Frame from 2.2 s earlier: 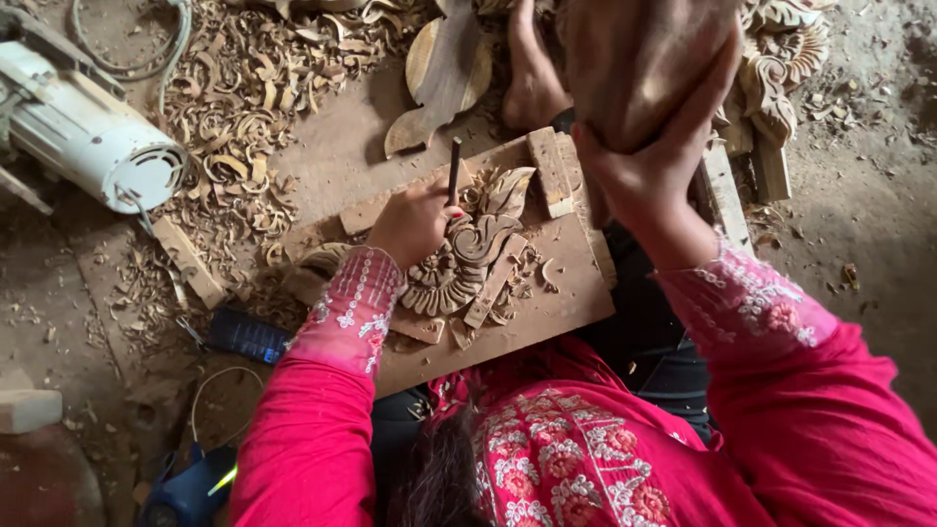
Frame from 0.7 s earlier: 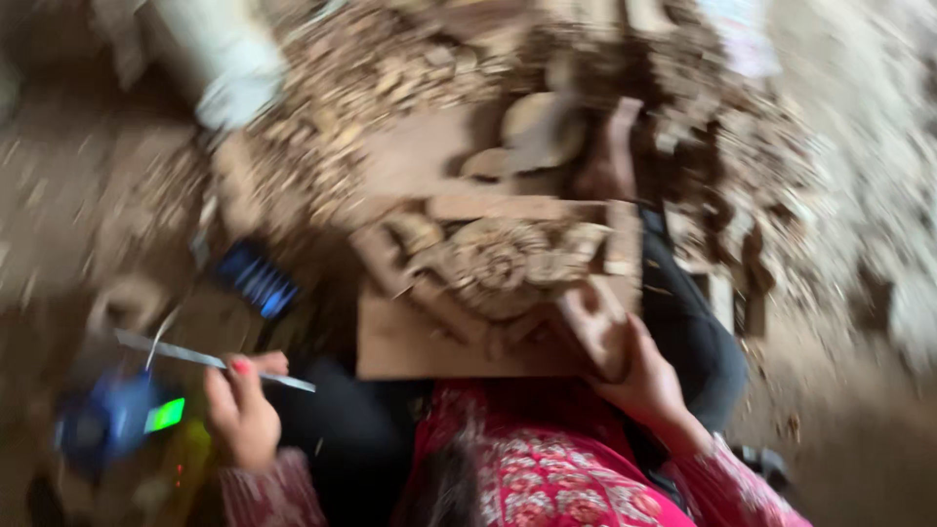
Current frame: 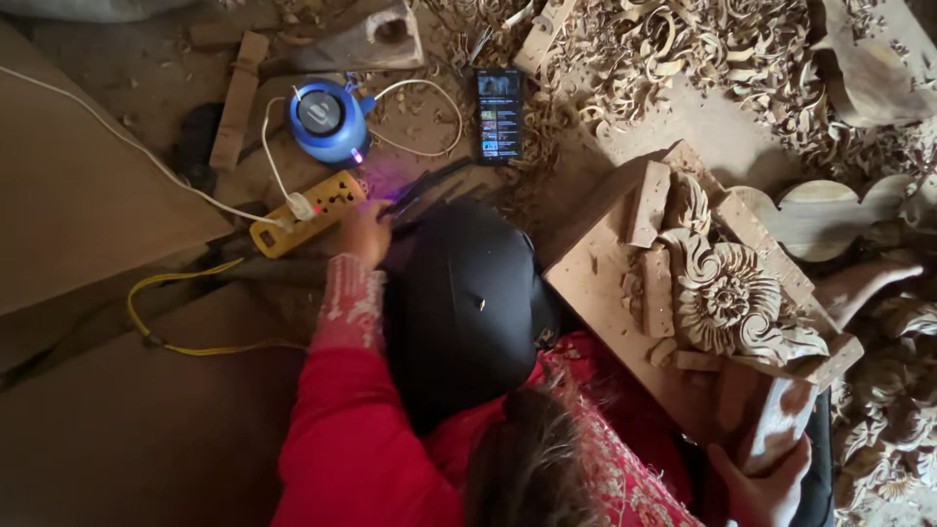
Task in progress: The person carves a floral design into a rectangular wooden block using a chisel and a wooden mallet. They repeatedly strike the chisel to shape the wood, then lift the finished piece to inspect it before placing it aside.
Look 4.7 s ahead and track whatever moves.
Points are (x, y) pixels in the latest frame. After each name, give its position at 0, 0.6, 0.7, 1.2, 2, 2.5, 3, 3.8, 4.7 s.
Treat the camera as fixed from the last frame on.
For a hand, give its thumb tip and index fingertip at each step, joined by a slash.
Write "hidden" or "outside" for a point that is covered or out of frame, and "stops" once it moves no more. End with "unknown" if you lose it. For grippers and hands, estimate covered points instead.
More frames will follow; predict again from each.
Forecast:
wooden mallet: (767, 417) (729, 404) (748, 408) (816, 426) (837, 419) outside outside outside outside
thin metal chisel: hidden hidden hidden (617, 200) (777, 254) hidden hidden (812, 229) (822, 235)
left hand: (389, 214)/(391, 203) (419, 192)/(414, 183) (417, 192)/(409, 184) (631, 220)/(627, 209) (787, 277)/(785, 270) (794, 307)/(789, 307) (765, 330)/(755, 325) (813, 254)/(809, 246) (814, 261)/(810, 252)
right hand: (715, 447)/(802, 436) (688, 443)/(773, 429) (700, 441)/(792, 427) (771, 461)/(855, 446) (794, 455)/(878, 439) outside outside outside outside

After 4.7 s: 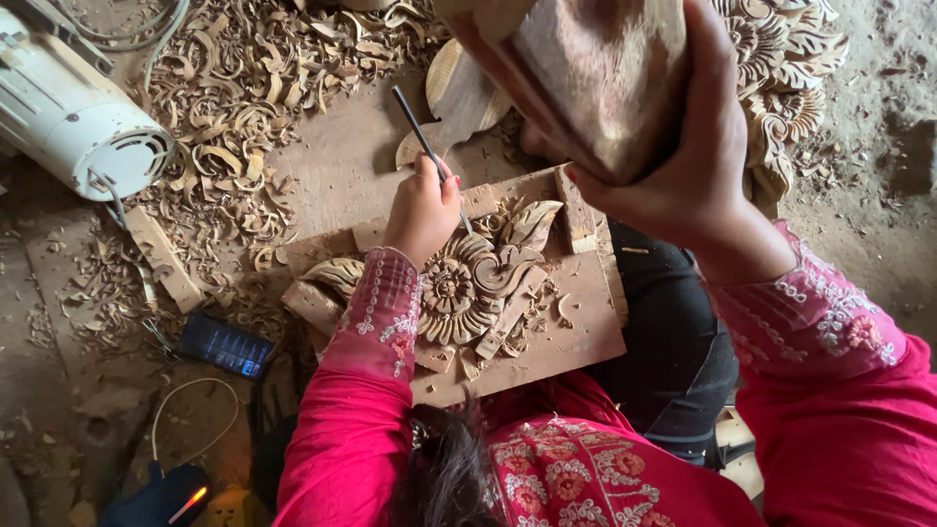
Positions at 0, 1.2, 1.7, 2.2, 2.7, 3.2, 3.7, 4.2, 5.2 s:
wooden mallet: (586, 81) (640, 91) (826, 144) (653, 189) (588, 236) (588, 235) (588, 238) (573, 199) (498, 46)
thin metal chisel: (432, 158) (391, 200) (504, 176) (415, 162) (464, 211) (470, 222) (368, 210) (385, 191) hidden
left hand: (455, 178)/(445, 176) (428, 206)/(424, 205) (503, 207)/(489, 194) (444, 187)/(442, 185) (473, 213)/(467, 209) (476, 222)/(479, 218) (407, 219)/(402, 216) (416, 200)/(409, 199) (450, 223)/(444, 216)
right hand: (580, 156)/(692, 20) (633, 186)/(720, 58) (724, 259)/(874, 95) (641, 269)/(710, 131) (600, 303)/(627, 204) (600, 300)/(626, 202) (591, 308)/(628, 208) (586, 284)/(624, 168) (511, 140)/outside

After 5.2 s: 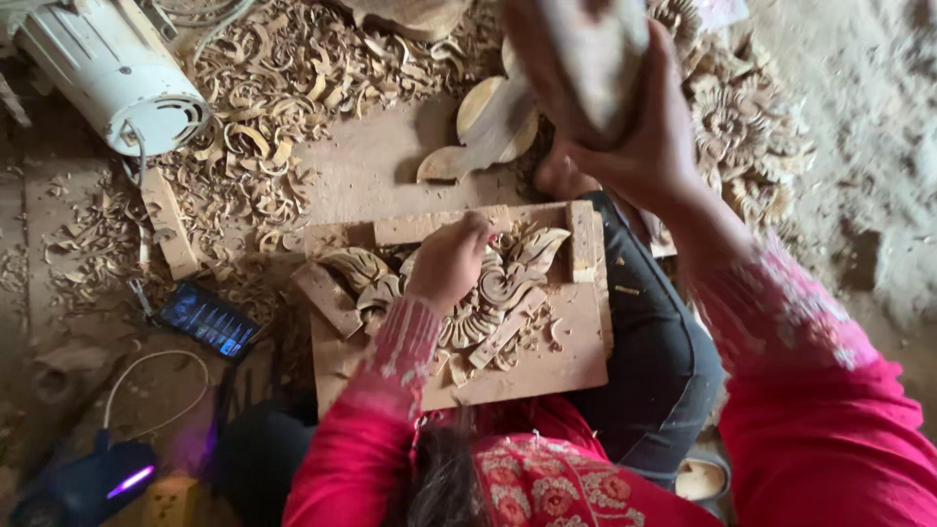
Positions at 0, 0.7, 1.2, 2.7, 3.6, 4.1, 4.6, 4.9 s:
wooden mallet: (583, 66) (721, 146) (782, 130) (448, 84) (658, 139) (619, 137) (608, 233) (610, 237)
thin metal chisel: hidden (482, 174) (510, 191) (428, 181) (454, 185) (462, 179) (526, 196) (544, 192)
left hand: (483, 225)/(477, 219) (495, 200)/(486, 197) (518, 206)/(510, 197) (455, 199)/(444, 192) (473, 203)/(465, 201) (471, 190)/(468, 192) (514, 204)/(510, 192) (545, 186)/(539, 195)
right hand: (572, 148)/(653, 19) (681, 235)/(786, 140) (671, 223)/(744, 138) (474, 88)/(471, 22) (650, 231)/(727, 124) (638, 197)/(689, 125) (609, 295)/(650, 212) (615, 292)/(654, 213)

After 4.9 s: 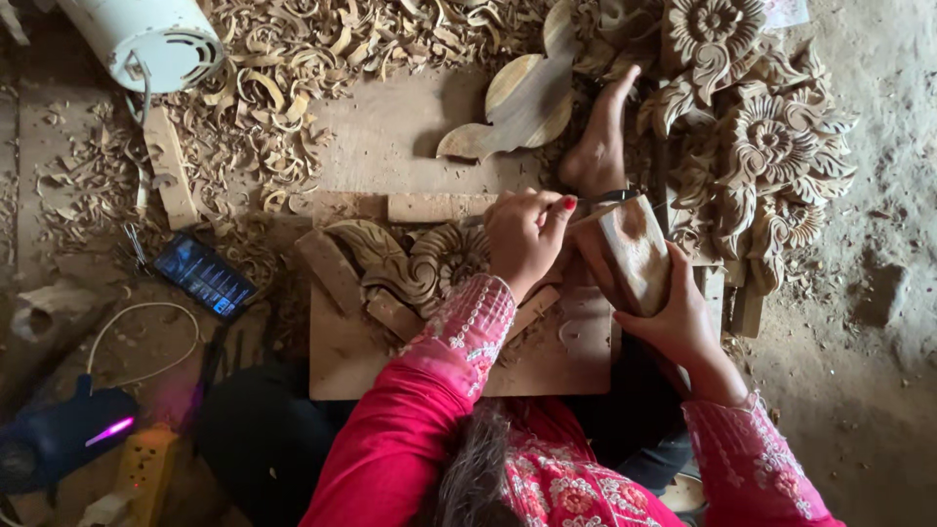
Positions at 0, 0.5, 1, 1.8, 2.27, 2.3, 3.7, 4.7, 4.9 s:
wooden mallet: (624, 256) (786, 148) (628, 132) (691, 187) (664, 143) (664, 136) (695, 188) (754, 100) (771, 89)
thin metal chisel: (571, 202) (555, 168) (516, 167) (400, 171) (415, 167) (416, 166) (515, 183) (524, 175) (524, 179)
left hand: (574, 196)/(563, 203) (563, 168)/(552, 186) (525, 153)/(529, 172) (422, 180)/(413, 173) (432, 180)/(429, 180) (432, 180)/(430, 180) (559, 173)/(546, 180) (538, 165)/(532, 180) (540, 168)/(534, 180)
right hand: (619, 315)/(674, 240) (698, 213)/(809, 156) (638, 191)/(694, 109) (639, 249)/(739, 177) (611, 223)/(720, 131) (608, 217)/(719, 122) (653, 259)/(751, 178) (690, 175)/(849, 62) (718, 170)/(878, 62)

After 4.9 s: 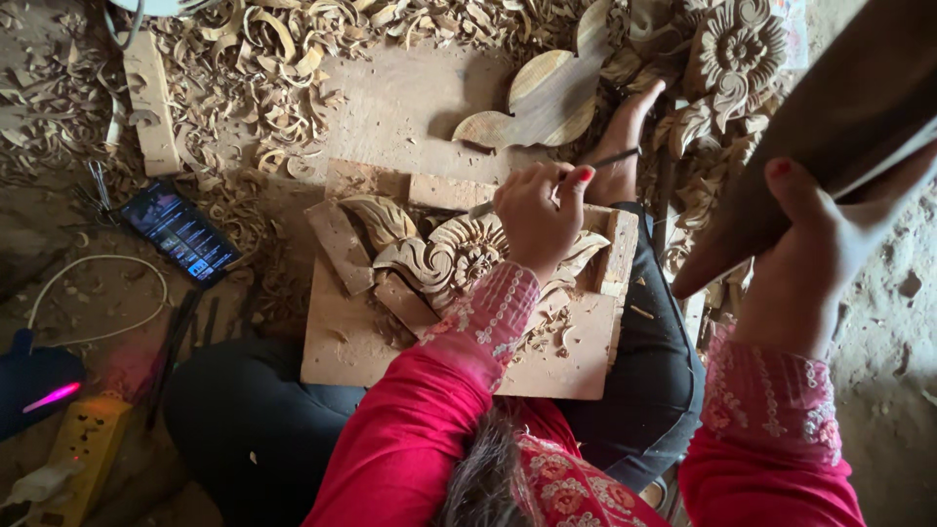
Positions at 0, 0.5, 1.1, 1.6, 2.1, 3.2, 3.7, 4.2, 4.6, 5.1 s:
wooden mallet: (827, 124) (656, 118) (748, 129) (685, 171) (743, 83) (647, 249) (666, 59) (766, 170) (803, 126) (730, 56)
thin metal chisel: (564, 176) (550, 156) (432, 110) (406, 164) (430, 164) (531, 160) (506, 101) (542, 161) (548, 163) (535, 150)
left hand: (585, 167)/(570, 179) (561, 140)/(553, 157) (447, 135)/(469, 141) (426, 172)/(418, 167) (441, 174)/(440, 177) (564, 154)/(558, 170) (516, 102)/(527, 132) (565, 151)/(554, 168) (567, 150)/(551, 172) (549, 126)/(540, 151)
right hand: (768, 191)/(921, 116) (670, 165)/(720, 99) (677, 214)/(802, 139) (639, 244)/(745, 167) (601, 162)/(733, 16) (636, 308)/(696, 233) (655, 136)/(736, 21) (702, 239)/(821, 162) (730, 228)/(896, 128) (687, 131)/(761, 25)

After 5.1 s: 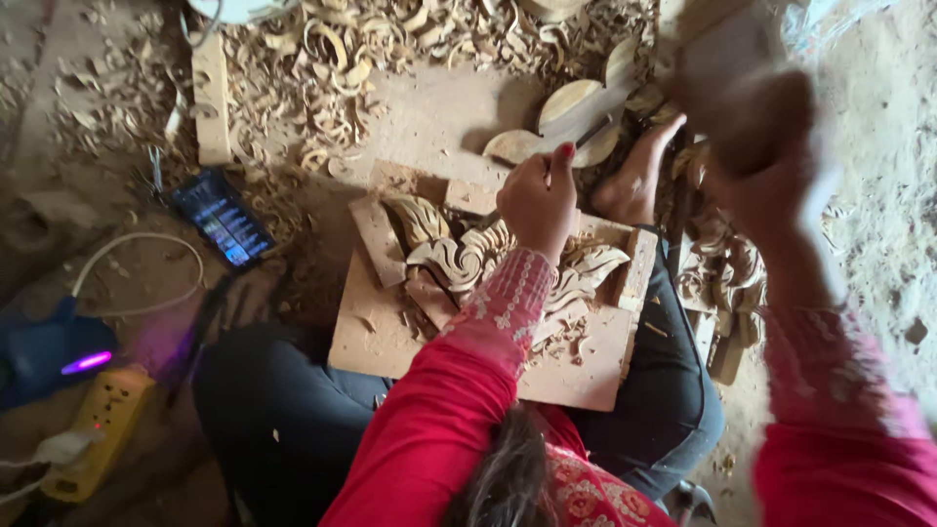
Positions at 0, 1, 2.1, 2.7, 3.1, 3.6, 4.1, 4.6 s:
wooden mallet: (739, 88) (682, 218) (586, 187) (616, 297) (714, 159) (694, 131) (757, 247) (840, 315)
thin metal chisel: (553, 164) (398, 188) (373, 165) (555, 214) (556, 203) (556, 190) (540, 214) (539, 221)
left hand: (568, 142)/(558, 166) (431, 200)/(419, 193) (411, 158)/(408, 163) (562, 216)/(564, 212) (530, 132)/(543, 153) (582, 186)/(571, 187) (566, 209)/(554, 219) (554, 220)/(548, 229)
right hand: (697, 154)/(769, 61) (640, 279)/(728, 210) (579, 272)/(647, 164) (608, 359)/(661, 292) (665, 226)/(757, 147) (646, 213)/(750, 130) (694, 322)/(813, 245) (721, 357)/(853, 262)

